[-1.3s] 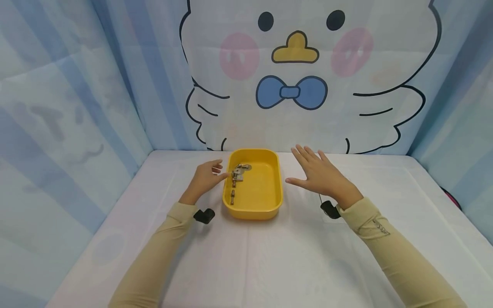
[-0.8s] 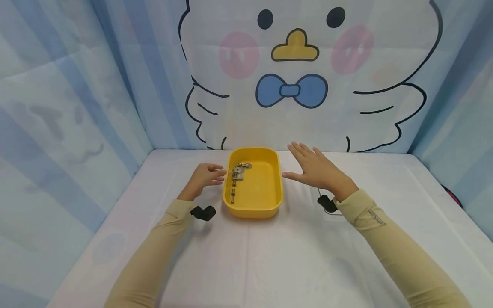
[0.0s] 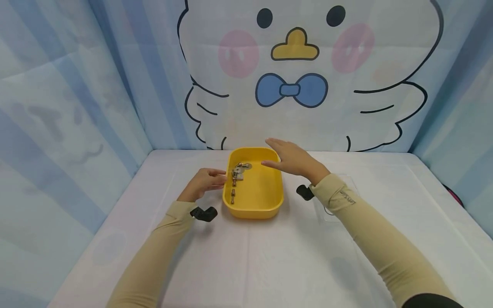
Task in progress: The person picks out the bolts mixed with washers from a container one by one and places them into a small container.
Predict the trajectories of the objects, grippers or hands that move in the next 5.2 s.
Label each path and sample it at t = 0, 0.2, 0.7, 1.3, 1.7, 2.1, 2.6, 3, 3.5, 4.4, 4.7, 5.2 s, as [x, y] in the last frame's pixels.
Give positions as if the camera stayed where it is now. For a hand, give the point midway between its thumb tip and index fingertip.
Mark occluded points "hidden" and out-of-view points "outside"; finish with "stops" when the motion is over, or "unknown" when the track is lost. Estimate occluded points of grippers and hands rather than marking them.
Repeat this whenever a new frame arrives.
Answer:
right hand: [265, 153] [257, 154] [245, 158] [242, 157] [238, 160] [236, 163] [238, 164] [239, 166] [241, 169] [241, 174] [240, 175] [239, 178]

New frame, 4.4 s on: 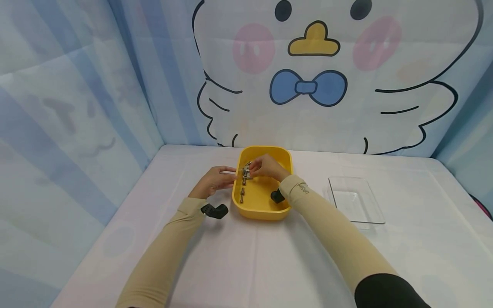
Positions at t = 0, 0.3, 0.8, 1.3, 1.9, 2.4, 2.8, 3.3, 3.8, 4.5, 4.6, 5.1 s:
silver bolt: [250, 178] [250, 178] hidden hidden hidden [247, 176] [247, 175] [247, 171] [247, 169] [251, 171] [253, 171] [265, 174]
right hand: [252, 173] [251, 174] [250, 177] [250, 179] [249, 179] [249, 177] [248, 177] [250, 172] [251, 169] [257, 172] [258, 172] [269, 175]

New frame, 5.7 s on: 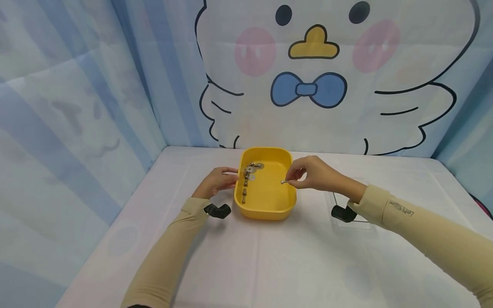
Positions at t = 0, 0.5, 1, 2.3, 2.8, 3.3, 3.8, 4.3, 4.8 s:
silver bolt: [285, 181] [305, 180] [322, 176] [352, 178] [357, 180] [359, 182] [358, 184] [358, 187] [353, 225]
right hand: [289, 183] [309, 184] [326, 180] [355, 181] [360, 184] [362, 185] [362, 186] [359, 186] [357, 185]

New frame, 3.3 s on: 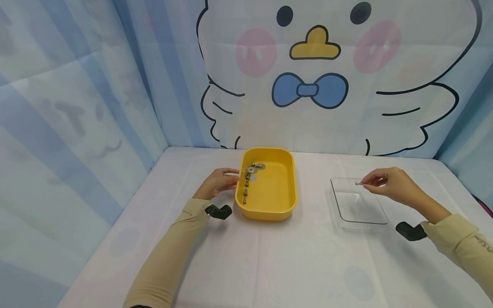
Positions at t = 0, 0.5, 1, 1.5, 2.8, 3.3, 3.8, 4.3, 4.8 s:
silver bolt: [360, 183] [359, 185] [359, 187] [354, 226] stops
right hand: [363, 186] [363, 187] [361, 187] [359, 186] [351, 180] [339, 174] [318, 171] [297, 171] [280, 173]

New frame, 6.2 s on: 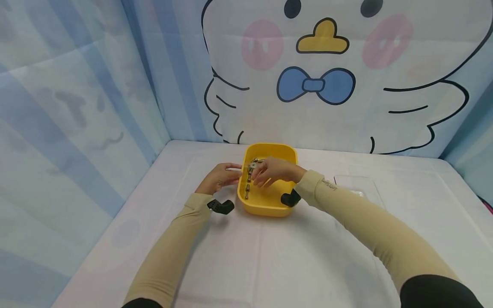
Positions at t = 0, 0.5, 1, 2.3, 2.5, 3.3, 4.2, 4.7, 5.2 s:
silver bolt: [246, 195] [246, 195] [246, 195] [245, 193] [245, 192] [245, 187] [245, 174] [245, 171] [249, 163]
right hand: [256, 181] [253, 186] [251, 192] [244, 189] [244, 188] [246, 183] [247, 171] [247, 166] [250, 158]

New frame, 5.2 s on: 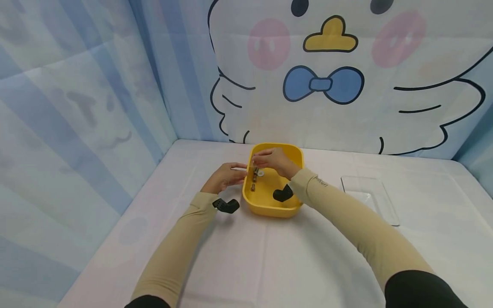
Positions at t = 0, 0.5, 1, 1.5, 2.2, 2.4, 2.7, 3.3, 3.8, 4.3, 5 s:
silver bolt: [254, 163] [260, 157] [265, 156] [270, 156] [286, 158] [292, 158] [300, 157] [315, 159] [334, 161] [349, 166] [365, 177]
right hand: [256, 158] [261, 151] [266, 152] [270, 154] [285, 156] [292, 155] [299, 155] [315, 158] [334, 159] [350, 164] [367, 176]

